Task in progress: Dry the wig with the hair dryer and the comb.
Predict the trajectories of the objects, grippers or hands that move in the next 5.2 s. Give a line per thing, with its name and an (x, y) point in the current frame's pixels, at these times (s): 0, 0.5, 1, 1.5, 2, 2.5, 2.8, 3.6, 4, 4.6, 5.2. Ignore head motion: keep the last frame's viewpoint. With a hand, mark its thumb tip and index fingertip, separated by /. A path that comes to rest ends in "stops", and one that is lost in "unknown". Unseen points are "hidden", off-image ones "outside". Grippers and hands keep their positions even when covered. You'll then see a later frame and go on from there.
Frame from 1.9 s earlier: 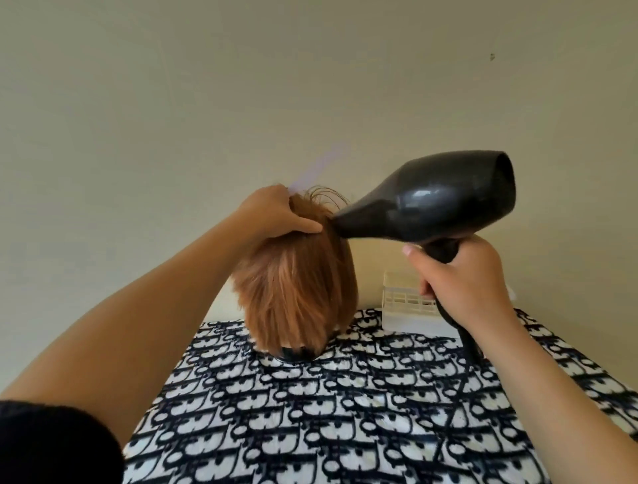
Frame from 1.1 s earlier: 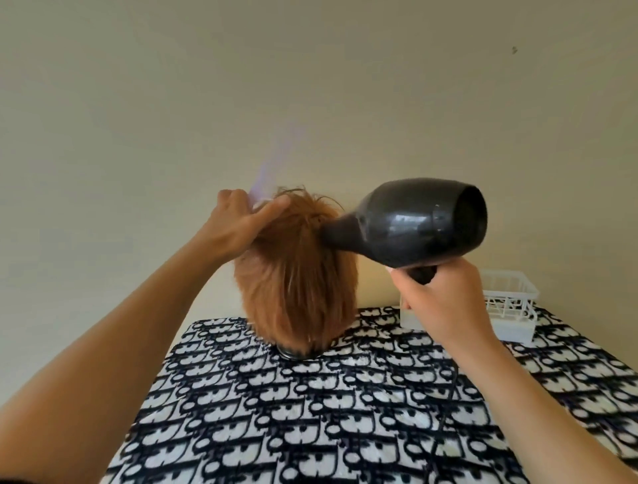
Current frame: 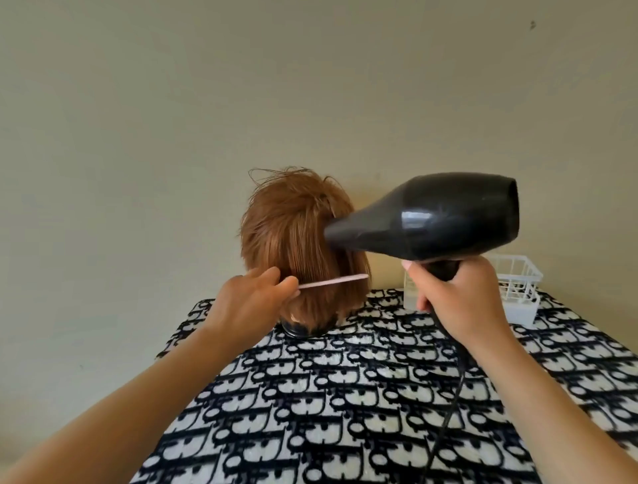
black hair dryer: (441, 217) (429, 227) (427, 229) (466, 209) (409, 232) (425, 126) (431, 111) (430, 135) (457, 153) (485, 186) (475, 197)
light purple comb: (324, 283) (319, 306) (294, 283) (302, 288) (307, 335) (241, 171) (277, 183) (346, 292) (319, 203) (350, 263) (379, 326)
left hand: (295, 290)/(282, 294) (268, 312)/(292, 294) (251, 288)/(249, 296) (260, 305)/(259, 304) (260, 334)/(273, 324) (208, 206)/(219, 215) (248, 192)/(243, 214) (315, 289)/(303, 297) (274, 216)/(261, 240) (325, 268)/(320, 271) (345, 314)/(323, 325)
right hand: (408, 260)/(417, 291) (404, 268)/(414, 297) (406, 272)/(414, 299) (425, 250)/(431, 287) (393, 276)/(406, 299) (398, 178)/(407, 209) (401, 168)/(413, 191) (407, 186)/(418, 212) (432, 200)/(443, 220) (453, 230)/(459, 255) (441, 240)/(448, 263)

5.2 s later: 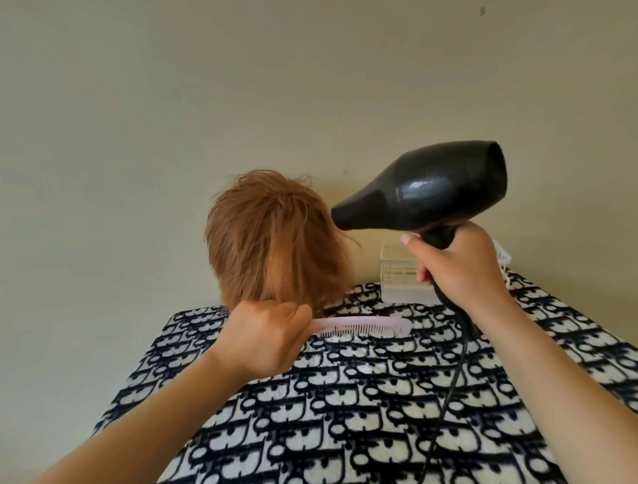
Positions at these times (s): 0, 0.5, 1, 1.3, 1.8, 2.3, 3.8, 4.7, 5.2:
black hair dryer: (434, 188) (434, 179) (427, 188) (409, 204) (415, 191) (428, 178) (444, 163) (459, 177) (423, 213)
light purple comb: (351, 325) (273, 188) (314, 291) (320, 343) (326, 329) (258, 201) (260, 128) (314, 151) (316, 160)
left hand: (315, 317)/(294, 329) (235, 207)/(226, 235) (283, 304)/(269, 310) (277, 345)/(282, 343) (292, 322)/(271, 332) (213, 224)/(205, 251) (278, 167)/(251, 162) (282, 210)/(289, 195) (318, 199)/(294, 190)
right hand: (405, 233)/(413, 256) (402, 225)/(410, 249) (402, 232)/(414, 261) (393, 248)/(405, 278) (389, 237)/(399, 261) (397, 225)/(404, 247) (412, 211)/(422, 229) (419, 223)/(420, 243) (392, 254)/(400, 284)

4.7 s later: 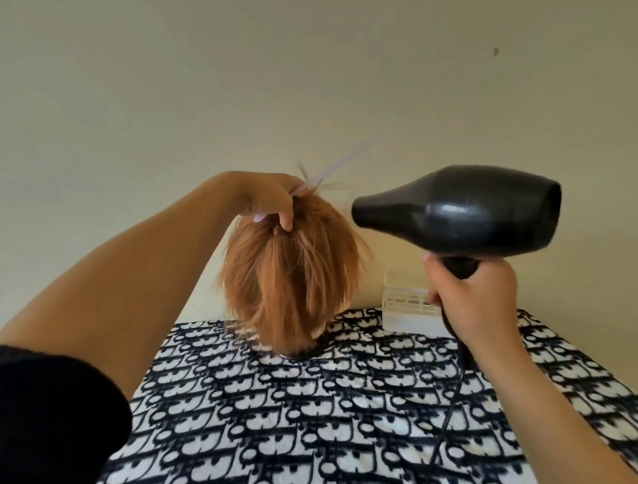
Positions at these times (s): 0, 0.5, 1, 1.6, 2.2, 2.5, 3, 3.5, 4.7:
black hair dryer: (469, 212) (431, 245) (464, 233) (445, 177) (451, 202) (450, 214) (428, 221) (437, 217) (410, 224)
light purple comb: (324, 174) (325, 183) (298, 166) (290, 167) (331, 263) (334, 295) (330, 329) (307, 303) (306, 302)
left hand: (287, 230)/(295, 215) (324, 221)/(301, 211) (286, 212)/(273, 207) (261, 180)/(251, 195) (301, 264)/(295, 270) (287, 303)/(295, 301) (273, 324)/(293, 322) (266, 301)/(262, 303) (245, 317)/(260, 310)
right hand: (426, 255)/(426, 276) (397, 284)/(403, 316) (424, 270)/(428, 293) (416, 226)/(424, 243) (422, 249)/(431, 276) (417, 260)/(428, 293) (403, 266)/(413, 297) (400, 260)/(406, 289) (382, 268)/(392, 296)

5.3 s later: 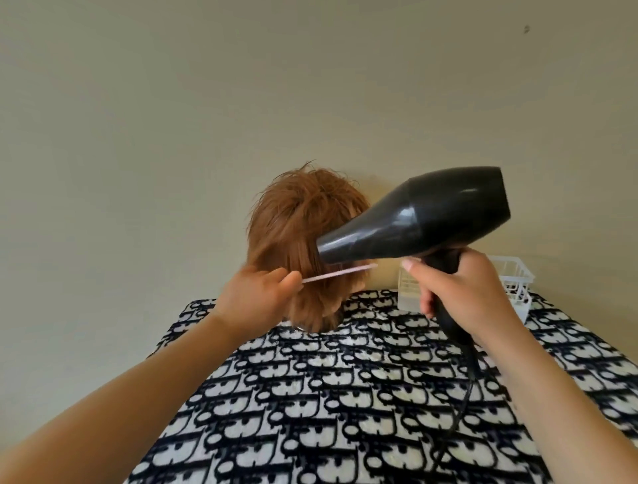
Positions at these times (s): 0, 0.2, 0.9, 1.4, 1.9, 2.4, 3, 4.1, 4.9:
black hair dryer: (432, 214) (445, 212) (454, 208) (442, 167) (496, 182) (463, 214) (445, 231) (467, 152) (452, 199)
light purple comb: (331, 274) (336, 290) (335, 270) (320, 229) (321, 181) (346, 280) (335, 293) (310, 193) (325, 301)
left hand: (281, 291)/(284, 288) (283, 282)/(293, 287) (298, 269)/(282, 279) (275, 235)/(261, 249) (293, 188)/(281, 201) (294, 295)/(304, 288) (288, 303)/(290, 303) (281, 207)/(273, 217) (261, 311)/(286, 299)
right hand: (409, 257)/(421, 288) (418, 254)/(427, 293) (423, 251)/(432, 284) (418, 212)/(424, 236) (456, 220)/(457, 243) (433, 256)/(445, 286) (421, 271)/(429, 294) (432, 201)/(438, 226) (423, 243)/(437, 278)

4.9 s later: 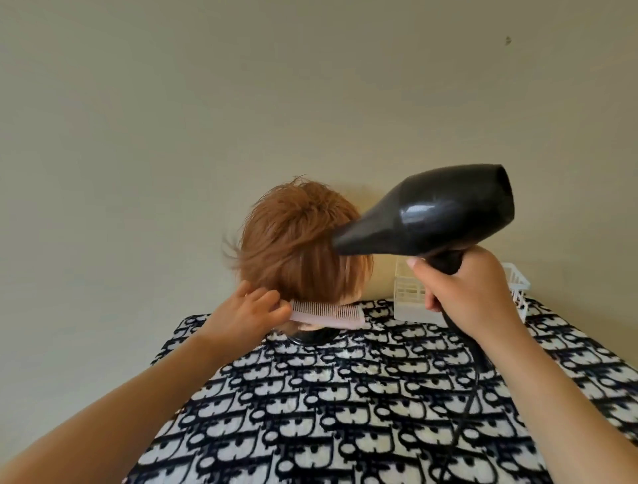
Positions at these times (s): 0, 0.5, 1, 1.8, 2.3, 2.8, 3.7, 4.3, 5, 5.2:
black hair dryer: (439, 211) (472, 197) (494, 181) (490, 188) (491, 180) (468, 181) (472, 185) (457, 184) (495, 177) (479, 181)
light purple comb: (319, 315) (303, 183) (319, 161) (327, 160) (319, 162) (281, 159) (351, 267) (283, 188) (357, 281) (365, 279)
mannequin head with auburn wig: (304, 261) (304, 261) (324, 264) (313, 263) (306, 260) (301, 258) stops
left hand: (254, 327)/(279, 314) (278, 214)/(267, 234) (352, 195)/(318, 193) (340, 191)/(323, 185) (326, 213)/(308, 203) (257, 171)/(251, 193) (271, 281)/(277, 266) (258, 204)/(243, 228) (334, 274)/(324, 278) (346, 274)/(323, 286)
right hand: (413, 255)/(428, 291) (436, 242)/(446, 265) (457, 228)/(469, 252) (452, 232)/(459, 257) (450, 225)/(459, 259) (432, 227)/(441, 259) (434, 232)/(444, 269) (425, 225)/(436, 253) (457, 222)/(466, 246) (446, 224)/(454, 245)

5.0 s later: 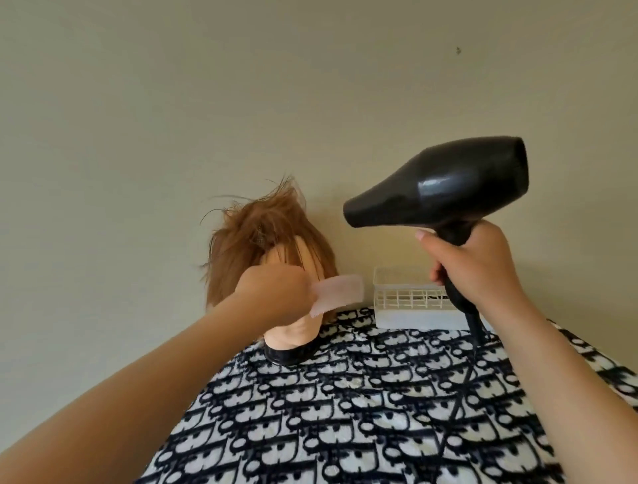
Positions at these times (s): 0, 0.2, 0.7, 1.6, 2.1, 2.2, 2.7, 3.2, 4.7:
black hair dryer: (451, 184) (436, 188) (426, 187) (397, 195) (388, 194) (383, 197) (395, 175) (363, 204) (446, 180)
light purple comb: (331, 294) (338, 292) (282, 234) (297, 297) (255, 274) (250, 267) (238, 260) (283, 354) (294, 177)
mannequin head with auburn wig: (273, 269) (273, 269) (273, 269) (273, 269) (273, 269) (273, 269) (273, 269) (273, 269) (284, 282)
left hand: (307, 289)/(298, 294) (319, 289)/(297, 303) (259, 254)/(239, 270) (269, 310)/(249, 319) (229, 295)/(210, 311) (217, 288)/(198, 309) (206, 284)/(204, 298) (229, 344)/(253, 339) (314, 225)/(286, 222)
right hand: (420, 229)/(430, 253) (409, 232)/(419, 253) (395, 233)/(404, 265) (379, 242)/(390, 261) (368, 242)/(377, 260) (364, 241)/(375, 260) (367, 223)/(376, 262) (343, 253)/(360, 281) (418, 233)/(439, 260)

